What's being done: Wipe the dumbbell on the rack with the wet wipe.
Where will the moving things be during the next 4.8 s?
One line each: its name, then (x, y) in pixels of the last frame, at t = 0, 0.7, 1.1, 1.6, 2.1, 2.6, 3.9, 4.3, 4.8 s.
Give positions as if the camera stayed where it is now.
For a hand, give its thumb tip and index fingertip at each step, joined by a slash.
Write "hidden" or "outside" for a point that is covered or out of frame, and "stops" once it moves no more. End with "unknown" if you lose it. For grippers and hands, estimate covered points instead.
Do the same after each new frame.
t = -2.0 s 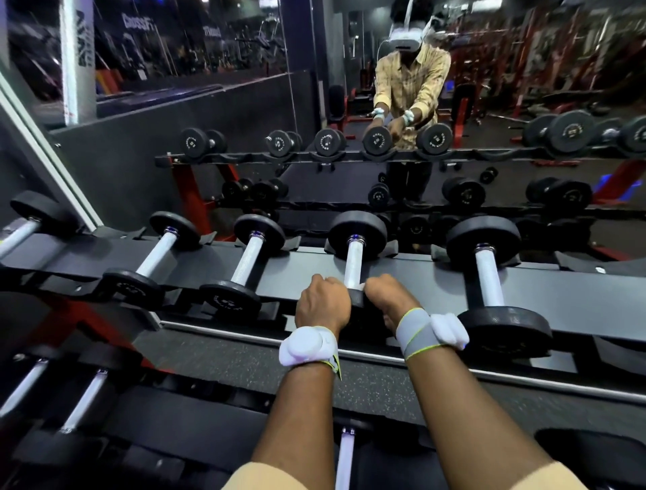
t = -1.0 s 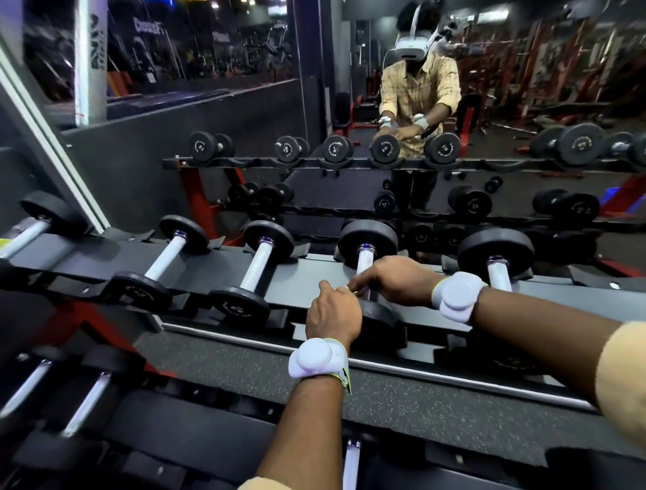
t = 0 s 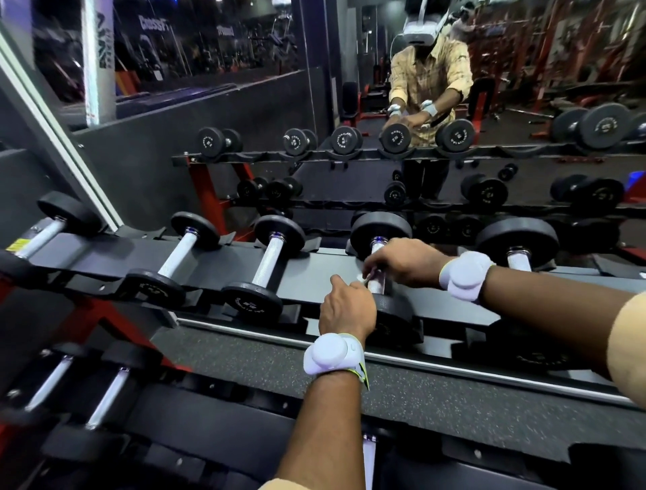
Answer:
small white wet wipe: (363, 277) (367, 273) (364, 254) (376, 246) (373, 244) (382, 246) (388, 262) (383, 263) (390, 290)
right hand: (385, 270)/(362, 275) (386, 260)/(362, 266) (387, 253)/(364, 253) (405, 252)/(382, 247) (395, 267)/(373, 247) (378, 268)/(381, 246) (390, 266)/(385, 270) (381, 272)/(379, 275) (387, 300)/(377, 302)

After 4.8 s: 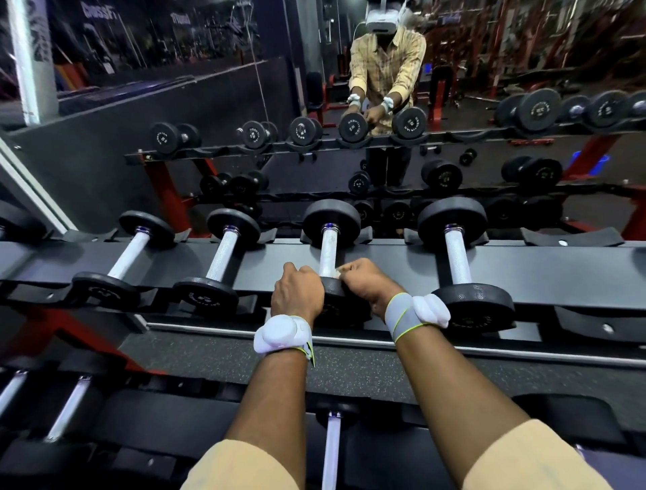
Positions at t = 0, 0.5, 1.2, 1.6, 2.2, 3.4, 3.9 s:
small white wet wipe: (338, 273) (334, 270) (429, 258) (516, 264) (477, 249) hidden hidden
left hand: (297, 269)/(297, 275) (295, 270)/(295, 274) (396, 258)/(389, 260) (449, 275)/(435, 275) (442, 270)/(430, 269) (440, 266)/(439, 270) (437, 265)/(435, 269)
right hand: (336, 283)/(327, 285) (340, 269)/(339, 275) (437, 256)/(441, 247) (523, 273)/(518, 256) (486, 253)/(472, 240) (476, 262)/(478, 274) (477, 268)/(480, 284)

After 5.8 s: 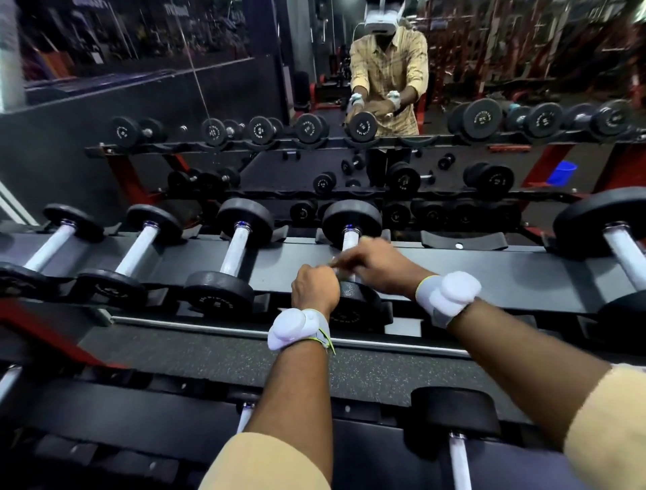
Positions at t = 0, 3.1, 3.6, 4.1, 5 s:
small white wet wipe: hidden hidden hidden (356, 241) (335, 249)

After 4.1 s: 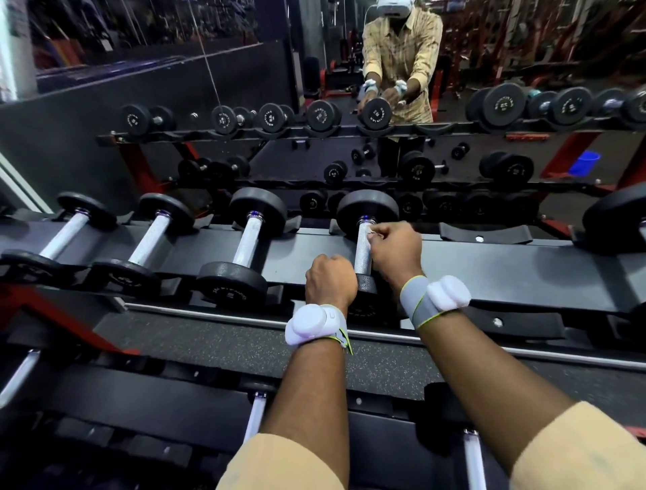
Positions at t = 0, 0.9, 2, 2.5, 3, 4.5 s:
small white wet wipe: (372, 233) (351, 241) (368, 224) (365, 231) (371, 227) (404, 257)
left hand: (328, 263)/(332, 268) (330, 265)/(335, 269) (331, 267)/(336, 268) (331, 263)/(335, 268) (333, 264)/(337, 269) (393, 259)/(399, 243)
right hand: (367, 236)/(366, 232) (373, 246)/(352, 246) (378, 244)/(365, 223) (366, 241)/(370, 238) (361, 238)/(364, 246) (416, 242)/(416, 244)

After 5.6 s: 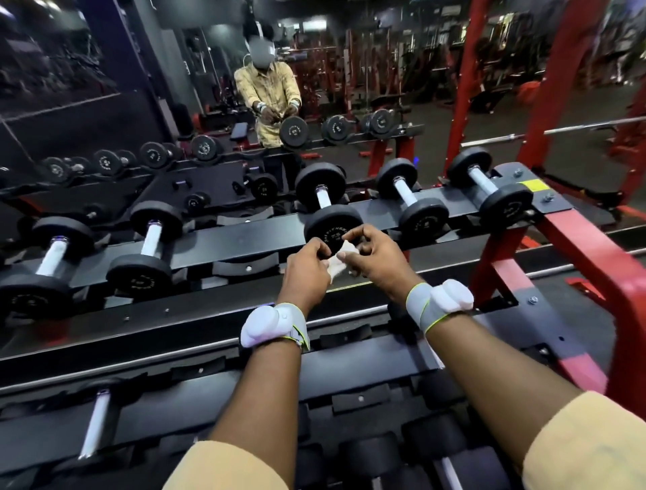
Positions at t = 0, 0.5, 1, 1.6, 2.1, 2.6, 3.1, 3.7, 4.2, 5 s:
small white wet wipe: (340, 260) (359, 261) (337, 219) (334, 198) (332, 202) (331, 206) (329, 210) hidden hidden (337, 208)
left hand: (322, 264)/(330, 257) (357, 262)/(354, 265) (329, 216)/(331, 218) (319, 194)/(321, 192) (307, 208)/(311, 204) stops
right hand: (338, 256)/(345, 243) (356, 255)/(354, 248) (332, 220)/(334, 215) (337, 194)/(337, 188) (339, 212)/(328, 218) (333, 212)/(328, 220) (337, 206)/(333, 210) (341, 211)/(343, 213) (340, 210)/(341, 211) (337, 203)/(335, 205)

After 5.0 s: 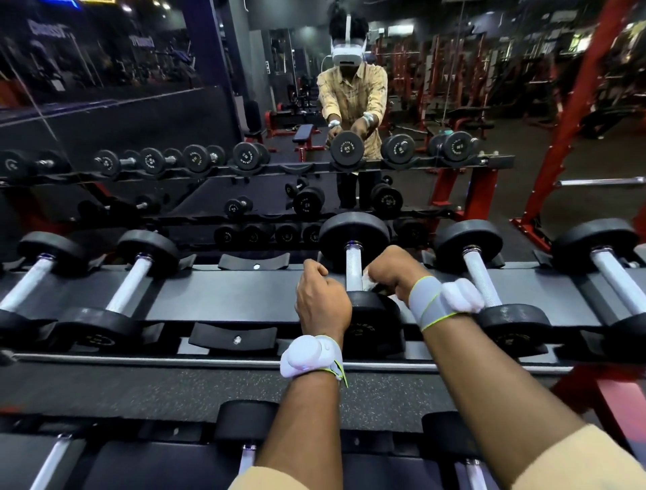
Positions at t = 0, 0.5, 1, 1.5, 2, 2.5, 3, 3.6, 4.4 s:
small white wet wipe: (368, 280) (356, 278) (343, 276) hidden hidden hidden (356, 252) hidden hidden
right hand: (369, 274)/(368, 273) (359, 282)/(340, 282) (373, 279)/(341, 283) (368, 271)/(340, 284) (359, 273)/(335, 272) (352, 258)/(343, 260) (361, 259)/(353, 251) (365, 251)/(366, 254) (354, 252)/(347, 258)

